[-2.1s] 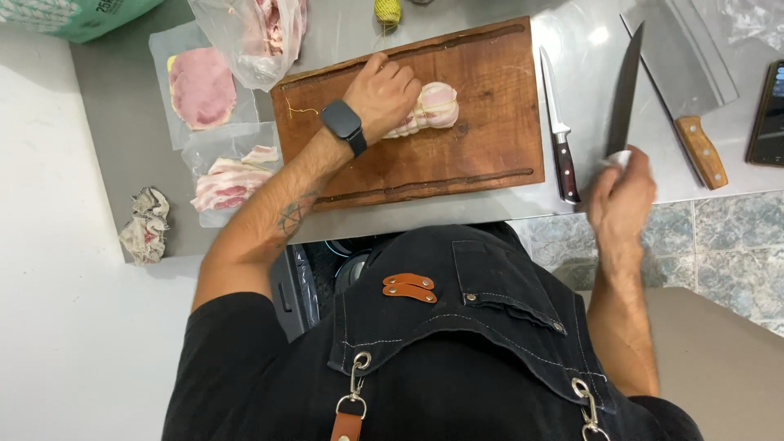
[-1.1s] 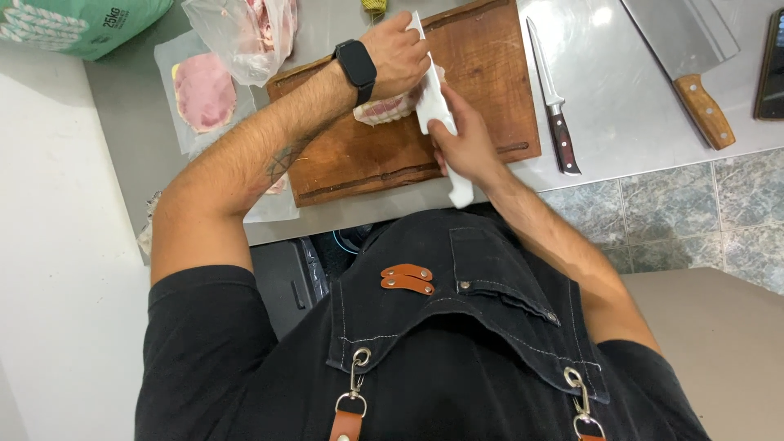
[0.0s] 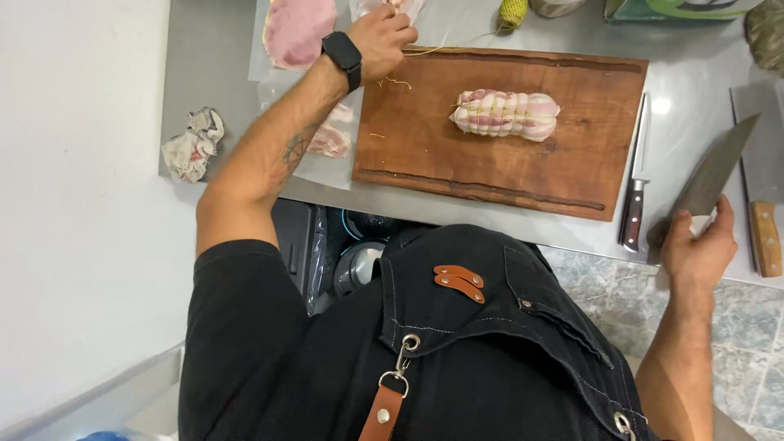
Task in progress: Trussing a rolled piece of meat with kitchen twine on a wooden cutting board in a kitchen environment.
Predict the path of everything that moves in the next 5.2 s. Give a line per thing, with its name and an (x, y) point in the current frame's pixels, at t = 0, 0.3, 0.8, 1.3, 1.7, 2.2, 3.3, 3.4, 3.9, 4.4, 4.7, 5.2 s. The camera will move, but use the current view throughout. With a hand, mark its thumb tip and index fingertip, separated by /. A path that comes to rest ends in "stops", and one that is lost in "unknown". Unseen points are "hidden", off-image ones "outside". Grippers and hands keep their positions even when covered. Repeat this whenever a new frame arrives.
yellow kitchen twine: (423, 50) (451, 67) (465, 77) (534, 100) (562, 111) (535, 145) (528, 155) (526, 155) (531, 132) (539, 81) (544, 77) (541, 88)
left hand: (401, 49)/(394, 57) (422, 66)/(422, 70) (449, 142)/(457, 131) (541, 104)/(557, 91) (550, 88)/(539, 83) (538, 107)/(529, 86) (538, 90)/(536, 78) (535, 86)/(534, 77) (539, 93)/(529, 86) (535, 79)/(545, 84) (562, 64)/(560, 40) (529, 108)/(550, 79)
right hand: (686, 211)/(719, 196) (695, 202)/(724, 188) (490, 139)/(483, 137) (530, 111)/(526, 118) (574, 139)/(575, 126) (534, 171)/(536, 146) (526, 194)/(524, 196) (520, 197)/(517, 196) (539, 129)/(534, 146) (535, 85)/(541, 86) (540, 80)/(535, 87) (548, 83)/(542, 83)

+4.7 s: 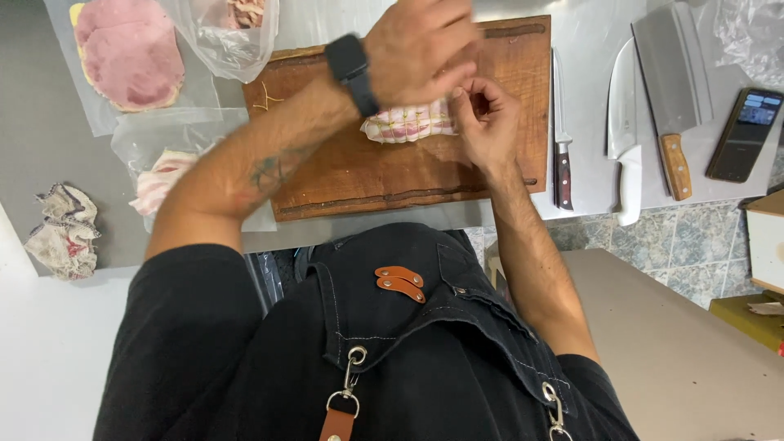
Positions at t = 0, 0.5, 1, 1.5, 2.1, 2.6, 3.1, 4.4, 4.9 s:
yellow kitchen twine: (461, 86) (458, 91) (453, 95) (449, 98) (422, 73) (424, 69) (424, 74) (424, 81) (421, 91)
left hand: (477, 69)/(469, 43) (450, 113)/(465, 76) (451, 97)/(453, 93) (455, 111)/(456, 94) (444, 126)/(441, 131) (451, 126)/(448, 132) (445, 133)/(450, 133) (434, 128)/(428, 125) (436, 115)/(428, 110)
right hand: (457, 89)/(453, 97) (465, 87)/(458, 87) (468, 94)/(460, 83) (454, 103)/(452, 81) (466, 94)/(458, 89) (458, 78)/(453, 74) (458, 73)/(453, 71) (455, 113)/(446, 114) (448, 112)/(455, 115)

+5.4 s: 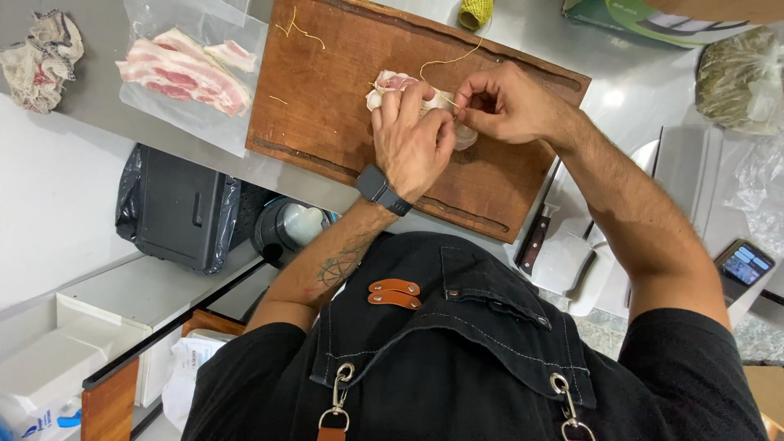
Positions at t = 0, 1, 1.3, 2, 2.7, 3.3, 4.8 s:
white-handled chef's knife: (615, 225) (615, 225) (615, 225) (615, 225) (615, 225) (613, 247) (469, 143)
yellow kitchen twine: (439, 86) (441, 90) (442, 90) (440, 88) (480, 54) (471, 63) (470, 73)
left hand: (445, 121)/(443, 127) (439, 119)/(447, 136) (443, 123)/(451, 142) (432, 143)/(443, 153) (451, 136)/(472, 101) (452, 106)/(439, 97) (451, 115)/(445, 101)
right hand: (457, 116)/(458, 116) (463, 117)/(462, 119) (464, 117)/(460, 115) (471, 100)/(470, 103) (587, 237)/(620, 229) (578, 268)/(599, 256) (447, 169)/(485, 135)

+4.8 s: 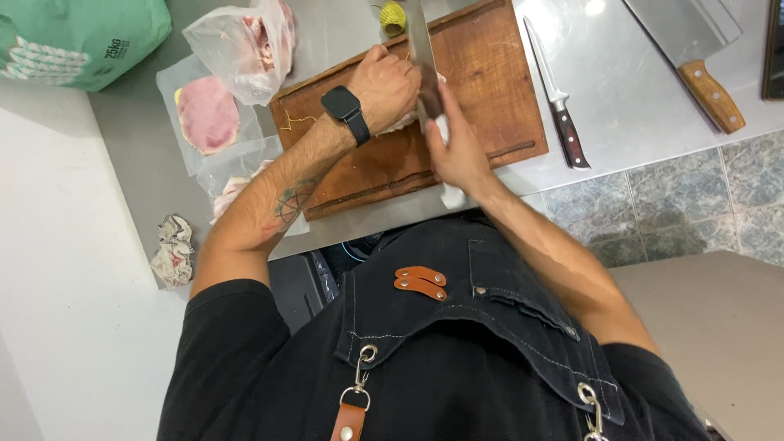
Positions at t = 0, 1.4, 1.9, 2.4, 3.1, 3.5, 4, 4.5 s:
white-handled chef's knife: (430, 92) (620, 74) (632, 75) stops
yellow kitchen twine: (408, 55) (331, 82) (367, 56) (430, 59) (430, 86) (427, 89) (426, 84) (422, 84)
left hand: (417, 92)/(405, 87) (305, 119)/(315, 109) (416, 106)/(415, 103) (415, 54)/(428, 54) (418, 67)/(420, 70) (422, 70)/(425, 74) (417, 59)/(428, 67) (413, 63)/(415, 70)
right hand: (431, 122)/(441, 81) (604, 112)/(625, 86) (417, 111)/(411, 99) (444, 79)/(443, 76) (432, 108)/(434, 110) (428, 106)/(432, 117) (425, 106)/(429, 102) (424, 107)/(427, 103)

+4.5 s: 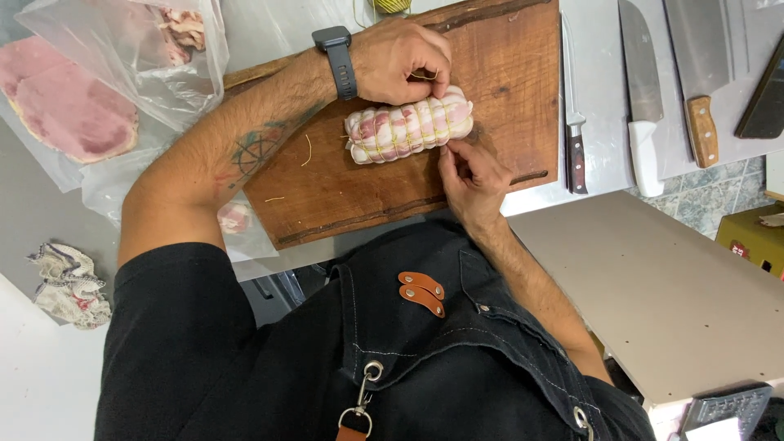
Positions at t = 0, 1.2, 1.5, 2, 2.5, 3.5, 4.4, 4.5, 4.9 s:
yellow kitchen twine: (443, 118) (447, 113) (447, 117) (444, 118) (445, 118) (534, 72) (456, 137) (454, 138) (456, 153)
left hand: (431, 84)/(435, 97) (441, 93)/(446, 96) (446, 90)/(444, 88) (437, 87)/(439, 92) (437, 89)/(442, 91) (543, 71)/(544, 44) (440, 74)/(425, 75) (440, 71)/(422, 72) (448, 65)/(429, 57)
right hand: (445, 147)/(449, 143) (446, 136)/(451, 135) (454, 150)/(456, 153) (453, 140)/(452, 165) (449, 143)/(450, 145) (528, 79)/(529, 72) (465, 177)/(464, 174) (462, 167)/(463, 167) (465, 186)/(469, 197)

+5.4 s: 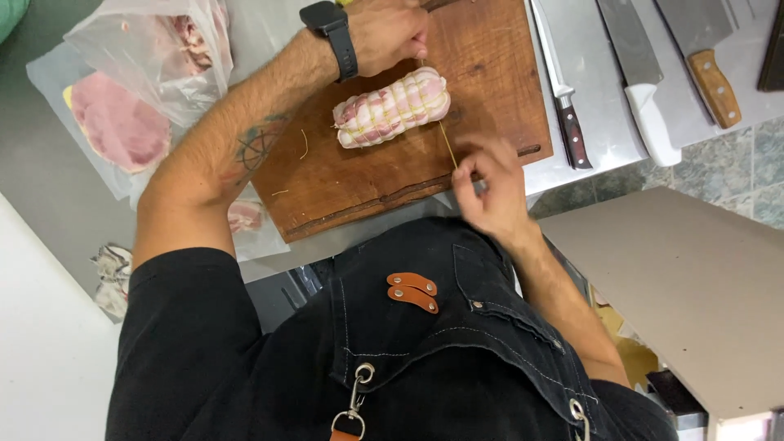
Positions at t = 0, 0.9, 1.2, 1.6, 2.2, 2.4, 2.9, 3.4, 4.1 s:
yellow kitchen twine: (446, 138) (415, 51) (414, 33) (421, 29) (417, 64) (414, 64) (391, 74) stops
left hand: (427, 49)/(412, 50) (410, 71)/(386, 88) (409, 62)/(415, 32) (426, 86)/(422, 80) (425, 78)/(418, 67) (426, 83)/(425, 67) (417, 97)/(415, 90) (422, 111)/(422, 118) (434, 110)/(432, 114)
right hand: (457, 170)/(463, 181) (419, 68)/(420, 80) (421, 66)/(418, 76) (428, 66)/(424, 67) (429, 78)/(423, 70) (429, 84)/(426, 77) (443, 90)/(441, 79) (439, 50)/(433, 50) (430, 36)/(422, 38)

